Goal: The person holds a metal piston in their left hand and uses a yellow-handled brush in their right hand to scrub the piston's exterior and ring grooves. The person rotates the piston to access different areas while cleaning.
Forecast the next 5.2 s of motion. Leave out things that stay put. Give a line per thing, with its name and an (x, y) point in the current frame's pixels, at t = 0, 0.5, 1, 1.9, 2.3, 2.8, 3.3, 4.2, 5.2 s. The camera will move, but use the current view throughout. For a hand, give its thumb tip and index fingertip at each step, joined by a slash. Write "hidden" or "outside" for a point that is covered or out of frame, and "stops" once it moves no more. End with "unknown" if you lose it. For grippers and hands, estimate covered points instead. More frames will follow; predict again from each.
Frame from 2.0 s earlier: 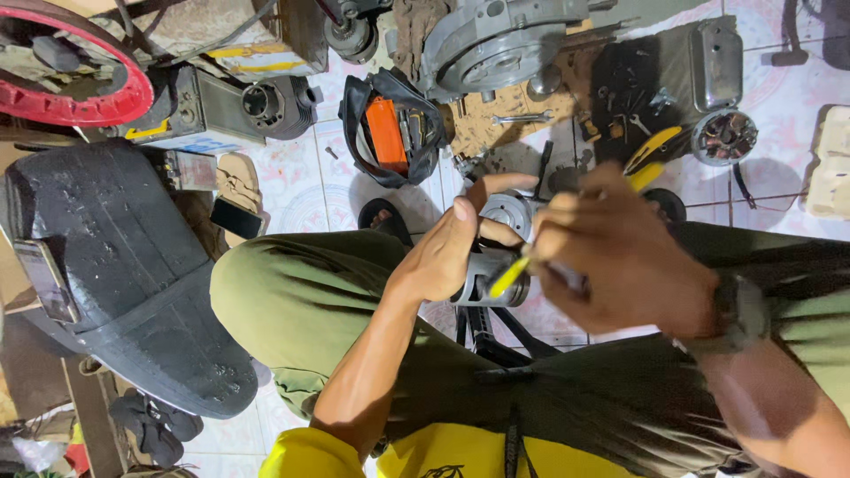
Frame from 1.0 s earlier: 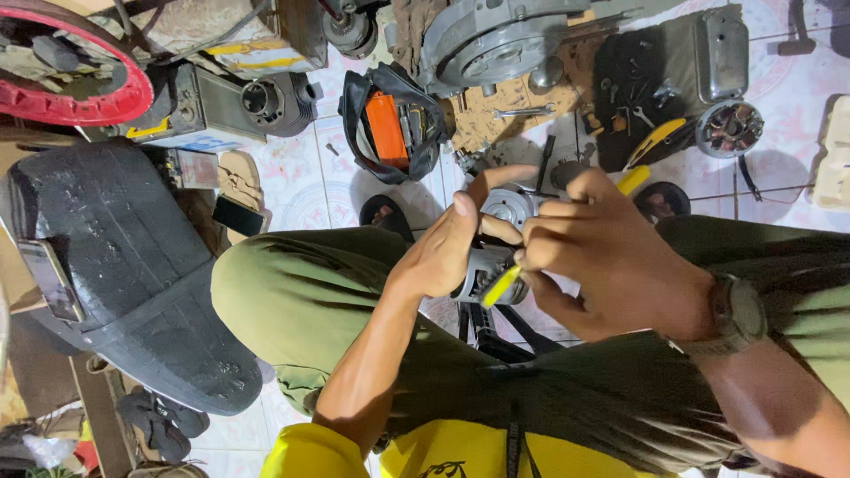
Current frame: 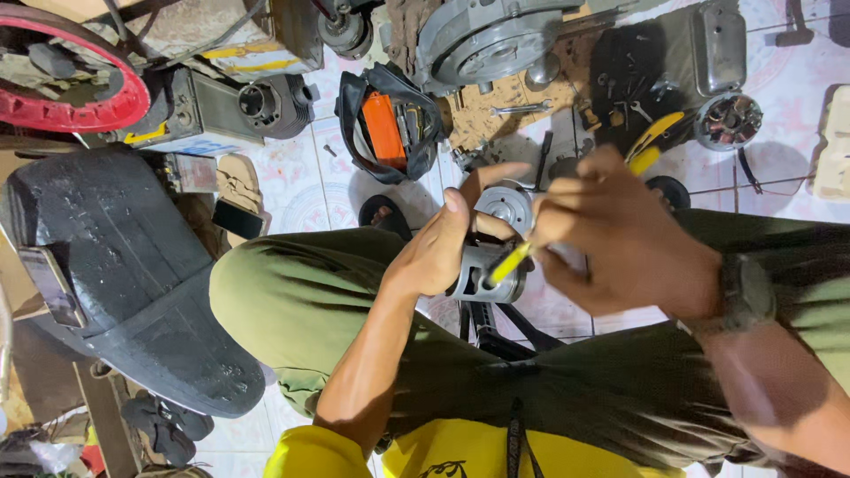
yellow-handled brush: (515, 258) (508, 277) (518, 260) (520, 264) (515, 274) (519, 252) (508, 275) (509, 266) (520, 243)
left hand: (447, 195)/(523, 171) (452, 196)/(526, 177) (445, 194)/(532, 186) (442, 192)/(527, 180) (445, 196)/(529, 180) (447, 194)/(525, 178) (455, 195)/(528, 178) (449, 195)/(521, 171) (448, 201)/(519, 169)
right hand: (543, 254)/(552, 257) (523, 273)/(537, 271) (542, 250)/(559, 253) (539, 258)/(555, 257) (533, 265)/(556, 269) (538, 247)/(552, 241) (528, 269)/(547, 272) (536, 257)/(544, 260) (542, 239)/(558, 243)

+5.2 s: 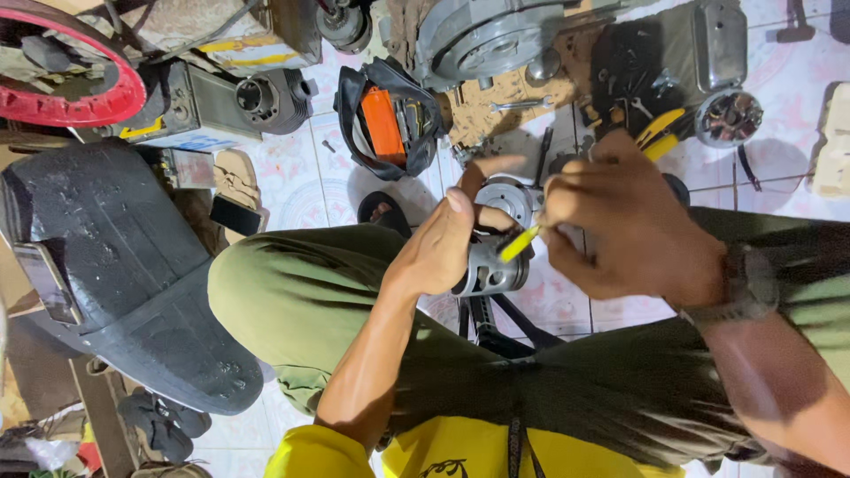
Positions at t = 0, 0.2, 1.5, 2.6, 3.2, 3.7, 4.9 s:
metal piston: (490, 267) (493, 263) (500, 219) (486, 216) (489, 218) (488, 218) (481, 215)
yellow-handled brush: (523, 240) (522, 245) (562, 188) (533, 221) (505, 253) (513, 242) (526, 227)
left hand: (452, 198)/(522, 166) (451, 192)/(520, 164) (541, 281)/(508, 160) (446, 179)/(494, 169) (434, 173)/(481, 166) (435, 180)/(477, 174) (422, 186)/(464, 171)
right hand: (545, 236)/(561, 241) (542, 235)/(555, 238) (586, 196)/(573, 186) (559, 221)/(569, 213) (528, 246)/(553, 266) (539, 235)/(558, 257) (552, 232)/(554, 219)

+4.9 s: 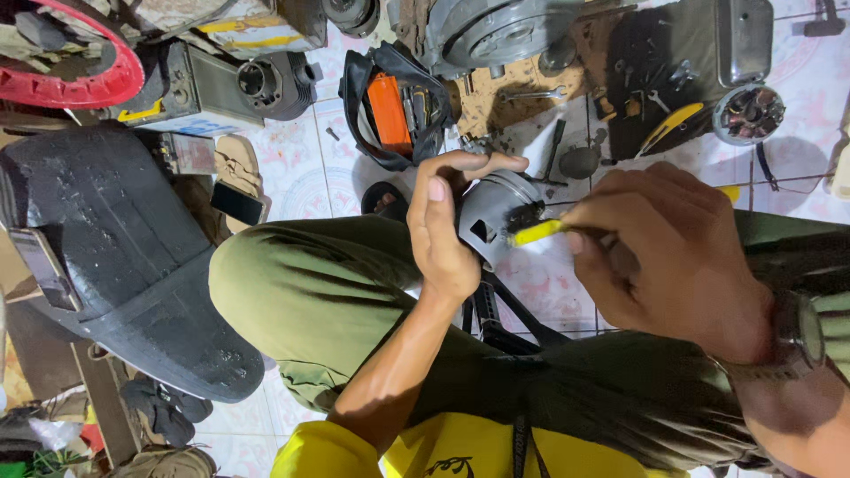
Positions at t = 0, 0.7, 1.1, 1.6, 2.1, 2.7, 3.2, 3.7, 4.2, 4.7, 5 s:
yellow-handled brush: (545, 230) (537, 225) (516, 256) (517, 256) (518, 254) (512, 257) (508, 254) (507, 259) (508, 256) stops
left hand: (436, 184)/(480, 168) (453, 184)/(478, 166) (459, 186)/(480, 169) (456, 188)/(478, 170) (459, 191)/(480, 173) (452, 187)/(473, 170) stops
right hand: (573, 235)/(575, 221) (566, 224)/(564, 224) (539, 262)/(535, 253) (544, 256)/(537, 252) (546, 255)/(538, 253) (538, 258)/(532, 256) (535, 256)/(526, 249) (534, 262)/(524, 255) (538, 260)/(529, 258) (546, 248)/(549, 257) (541, 249)/(535, 249)

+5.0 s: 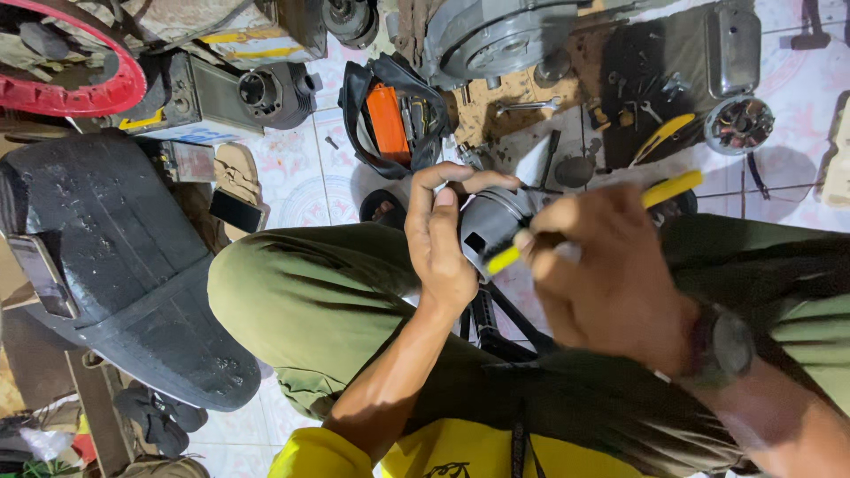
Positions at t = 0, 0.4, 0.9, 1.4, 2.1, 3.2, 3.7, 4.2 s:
yellow-handled brush: (509, 258) (526, 232) (521, 236) (520, 237) (501, 265) (497, 238) (500, 225) (502, 227)
left hand: (445, 193)/(467, 179) (446, 193)/(466, 179) (442, 193)/(463, 179) (446, 196)/(465, 179) (443, 196)/(464, 182) (433, 194)/(451, 177) stops
right hand: (537, 255)/(532, 255) (546, 239)/(547, 238) (546, 239)/(548, 249) (544, 240)/(546, 249) (529, 276)/(520, 262) (519, 241)/(506, 239) (537, 223)/(507, 226) (548, 228)/(511, 229)

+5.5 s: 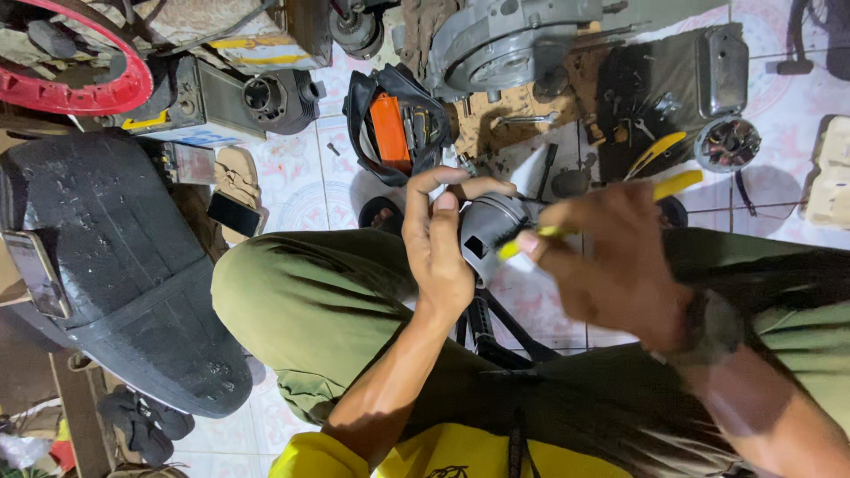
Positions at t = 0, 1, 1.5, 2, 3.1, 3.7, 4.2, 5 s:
yellow-handled brush: (513, 248) (515, 241) (511, 246) (506, 247) (492, 271) (512, 237) stops
right hand: (553, 246)/(524, 247) (560, 242)/(529, 243) (554, 241)/(525, 239) (534, 244)/(515, 243) (529, 280)/(498, 268) (552, 241)/(522, 236) (553, 236)/(518, 238) (553, 238)/(516, 231)

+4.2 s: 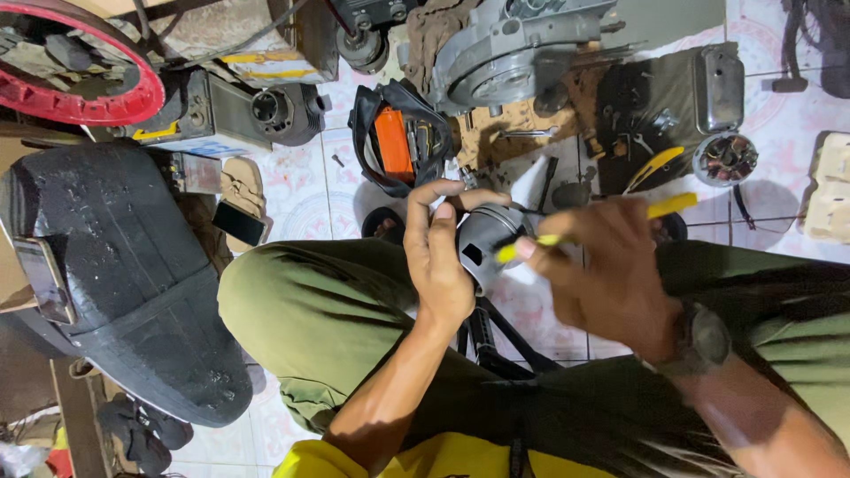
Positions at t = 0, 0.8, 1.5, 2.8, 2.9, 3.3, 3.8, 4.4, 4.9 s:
yellow-handled brush: (510, 252) (513, 248) (500, 268) (507, 255) (505, 261) (511, 251) (513, 248) (504, 268) (501, 277)
left hand: (444, 208)/(459, 196) (443, 209)/(458, 197) (444, 211)/(461, 196) (437, 210)/(454, 196) (438, 211)/(454, 196) (437, 214)/(452, 198) (440, 218)/(452, 201) (440, 227)/(454, 208) (438, 231)/(456, 208)
right hand: (552, 249)/(519, 250) (552, 251)/(516, 244) (526, 260)/(514, 261) (539, 250)/(520, 253) (532, 257)/(522, 260) (536, 252)/(526, 251) (546, 251)/(522, 251) (532, 271)/(516, 268) (535, 282)/(506, 275)

